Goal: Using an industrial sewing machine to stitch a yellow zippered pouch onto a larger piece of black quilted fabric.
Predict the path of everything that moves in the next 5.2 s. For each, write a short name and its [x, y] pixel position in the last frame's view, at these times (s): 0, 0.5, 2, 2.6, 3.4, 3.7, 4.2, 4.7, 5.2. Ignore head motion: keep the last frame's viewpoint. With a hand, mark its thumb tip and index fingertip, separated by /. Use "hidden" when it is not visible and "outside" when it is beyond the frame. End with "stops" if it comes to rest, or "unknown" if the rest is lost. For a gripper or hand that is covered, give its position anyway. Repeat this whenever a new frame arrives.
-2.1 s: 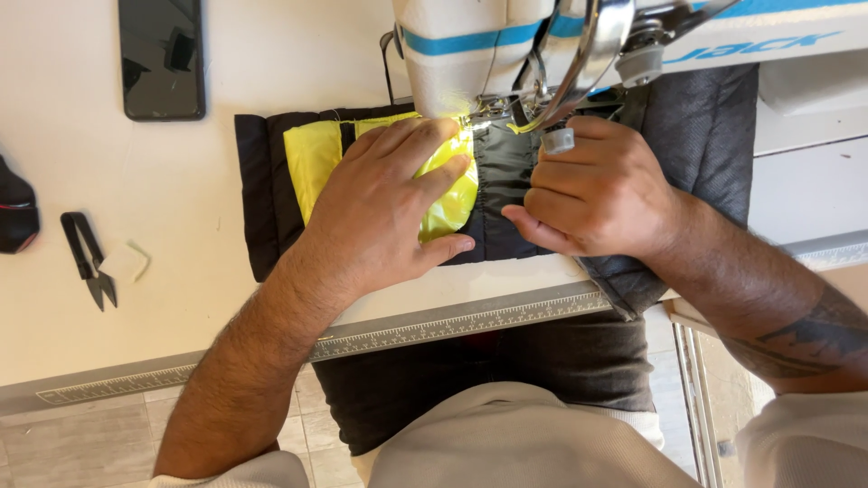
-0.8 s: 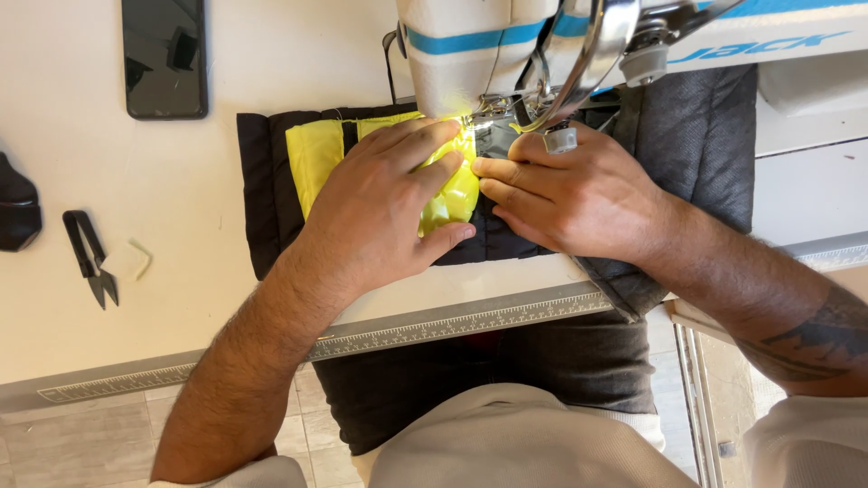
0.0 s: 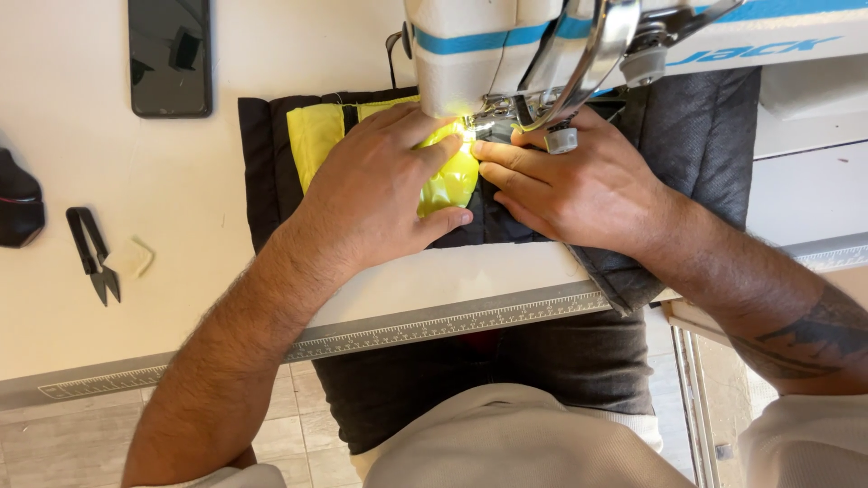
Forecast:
yellow zippered pouch: [384, 156] [383, 146] [393, 147] [411, 169] [388, 134] [377, 132] stops
black quilted fabric: [502, 182] [499, 176] [523, 177] [570, 179] [534, 177] [526, 175] [517, 174] [512, 169] [509, 165]
left hand: [468, 220]/[457, 136] [462, 214]/[455, 129] [381, 222]/[382, 84] [401, 204]/[385, 115] [443, 193]/[458, 191] [450, 177]/[454, 194] [443, 148]/[440, 176] [449, 144]/[443, 179] [422, 205]/[417, 177]
right hand: [496, 190]/[484, 167] [509, 174]/[509, 169] [552, 264]/[564, 244] [736, 294]/[729, 277] [521, 238]/[506, 209] [534, 193]/[585, 224] [496, 186]/[506, 184] [456, 180]/[504, 188] [468, 170]/[498, 188]

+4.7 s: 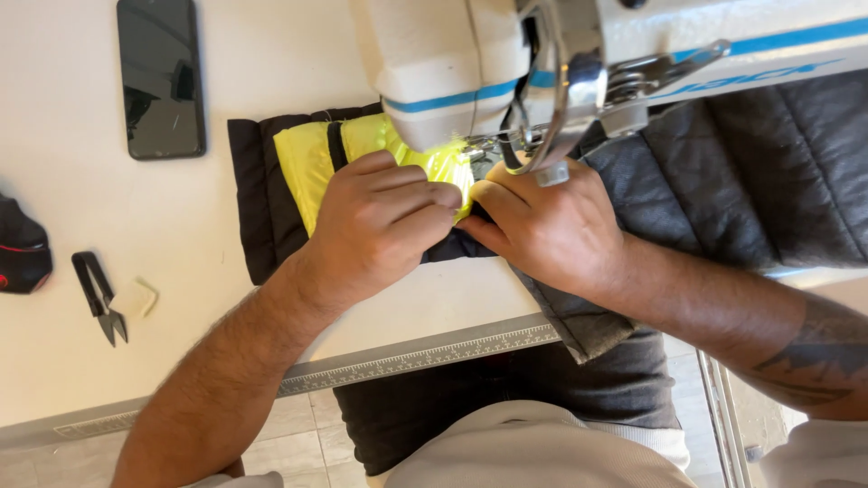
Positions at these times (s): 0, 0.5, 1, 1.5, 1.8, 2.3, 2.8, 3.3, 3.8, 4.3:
yellow zippered pouch: [366, 160] [366, 162] [386, 170] [371, 174] [364, 178] [357, 174] [359, 174] stops
black quilted fabric: [509, 197] [506, 190] [504, 188] [494, 188] [480, 183] [475, 176] [478, 178] [487, 182] stops
left hand: [442, 177]/[437, 212] [420, 234]/[412, 209] [393, 243]/[396, 167] [342, 252]/[305, 118] [336, 272]/[268, 111] [343, 244]/[291, 158] [336, 235]/[294, 157] [339, 233]/[300, 156] [328, 218]/[298, 149] [325, 221]/[296, 148]
right hand: [452, 209]/[502, 213] [464, 197]/[497, 213] [465, 203]/[503, 225] [463, 205]/[498, 225] [456, 211]/[489, 222] [458, 211]/[475, 211] [459, 209]/[472, 212] [455, 211]/[477, 201] [456, 211]/[495, 217] [454, 216]/[489, 213]

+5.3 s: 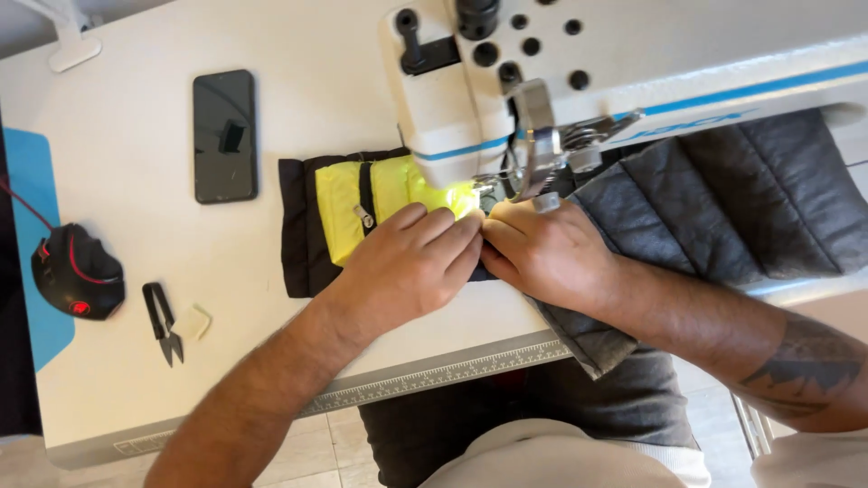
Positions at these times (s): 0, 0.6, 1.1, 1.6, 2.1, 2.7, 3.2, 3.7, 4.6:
black quilted fabric: [529, 217] [528, 220] [523, 219] [513, 218] [504, 218] [514, 218] stops
left hand: [479, 242]/[479, 240] [478, 234]/[474, 238] [472, 226]/[469, 238] [465, 225]/[469, 232] [470, 227]/[469, 233] stops
right hand: [479, 246]/[495, 240] [499, 238]/[514, 247] [494, 219]/[504, 228] [487, 226]/[501, 237] [497, 222]/[503, 231] [481, 230]/[495, 235] [485, 229]/[506, 238] [486, 228]/[499, 232] [491, 229]/[483, 224]

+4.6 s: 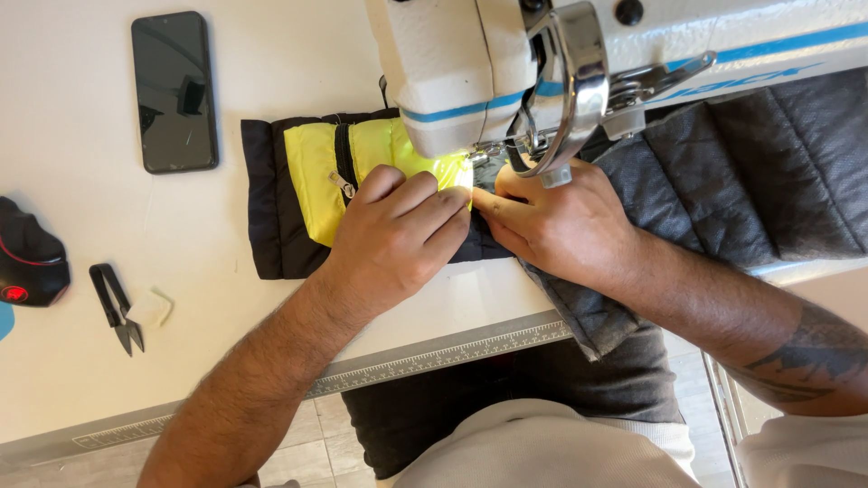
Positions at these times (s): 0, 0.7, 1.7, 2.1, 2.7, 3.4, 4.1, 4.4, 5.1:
left hand: [466, 208]/[463, 216] [455, 202]/[464, 210] [463, 203]/[467, 222] [463, 204]/[467, 222] [458, 203]/[456, 225] [467, 216]/[452, 241] [465, 208]/[455, 230] [468, 208]/[457, 231] [434, 186]/[443, 230]
right hand: [486, 205]/[476, 199] [499, 202]/[513, 215] [501, 204]/[493, 212] [512, 200]/[504, 208] [497, 211]/[486, 217] [498, 210]/[491, 215] [498, 209]/[494, 215] [498, 208]/[493, 214] [505, 197]/[489, 198]

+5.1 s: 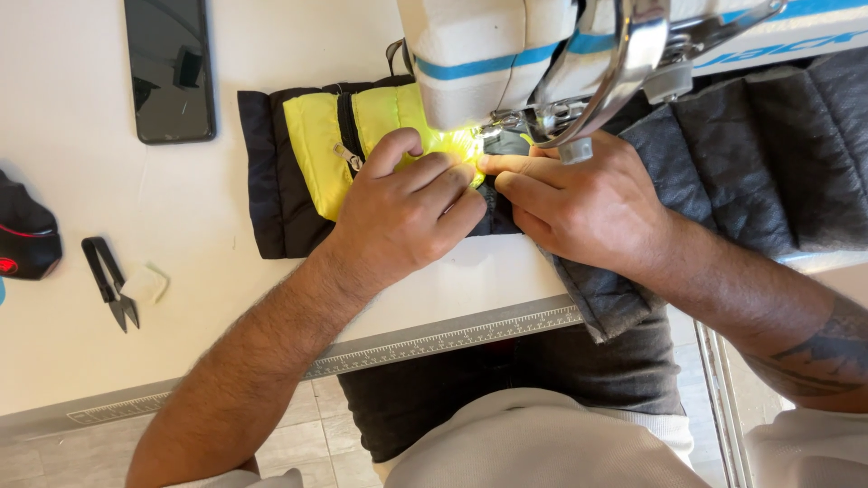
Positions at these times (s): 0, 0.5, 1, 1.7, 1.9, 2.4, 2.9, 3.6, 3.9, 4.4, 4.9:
black quilted fabric: [515, 163] [512, 153] [509, 166] [511, 170] [511, 175] [506, 182] stops
pointed metal snips: hidden hidden hidden hidden hidden hidden [525, 172] [517, 162] [502, 155] stops
left hand: [442, 161]/[451, 208] [443, 150]/[451, 192] [428, 144]/[446, 187] [436, 136]/[440, 182] [420, 142]/[440, 179] [423, 140]/[435, 185] [442, 130]/[432, 181] [455, 130]/[452, 166] [449, 133]/[451, 176] [449, 136]/[461, 157] [448, 138]/[462, 163]
right hand: [516, 175]/[499, 176] [531, 169]/[520, 180] [528, 166]/[515, 172] [628, 60]/[624, 34] [643, 92]/[666, 111] [533, 181]/[517, 178] [536, 172]/[525, 153] [518, 171]/[550, 120] [510, 168]/[576, 153] [503, 160]/[551, 167] [508, 166]/[545, 155]

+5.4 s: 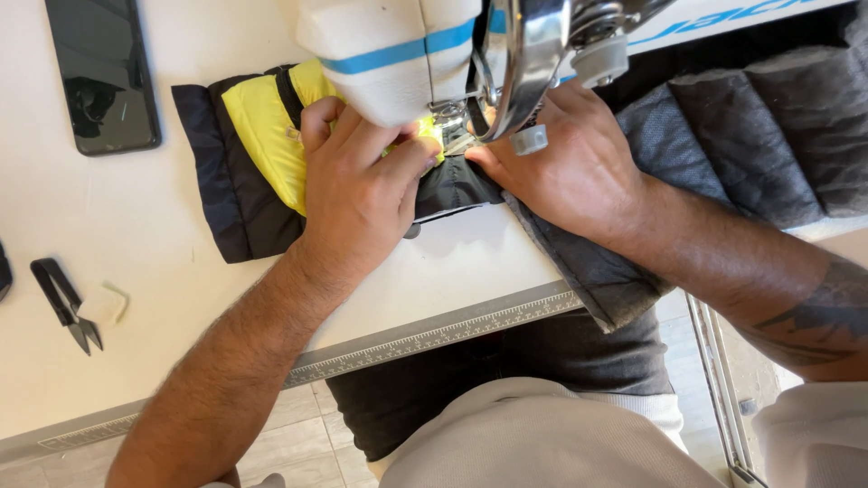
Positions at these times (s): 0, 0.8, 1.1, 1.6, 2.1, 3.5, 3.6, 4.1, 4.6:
yellow zippered pouch: [323, 125] [323, 122] [325, 125] [326, 123] [323, 115] [323, 115] [322, 113] [319, 111] [317, 105]
black quilted fabric: [471, 179] [480, 164] [485, 162] [486, 159] [483, 156] [482, 151] [482, 151] [478, 147] [476, 147]
left hand: [415, 126]/[423, 155] [414, 165]/[425, 161] [404, 166]/[428, 160] [402, 161]/[431, 152] [420, 143]/[416, 163] [403, 156]/[427, 147] [401, 149]/[425, 144] [399, 137]/[424, 141] [415, 127]/[408, 135]
right hand: [466, 143]/[503, 136] [514, 123]/[518, 78] [522, 121]/[539, 96] [518, 105]/[526, 59] [527, 86]/[528, 73] [526, 87]/[536, 59] [519, 92]/[527, 36] [535, 83]/[535, 41] [571, 83]/[559, 77]

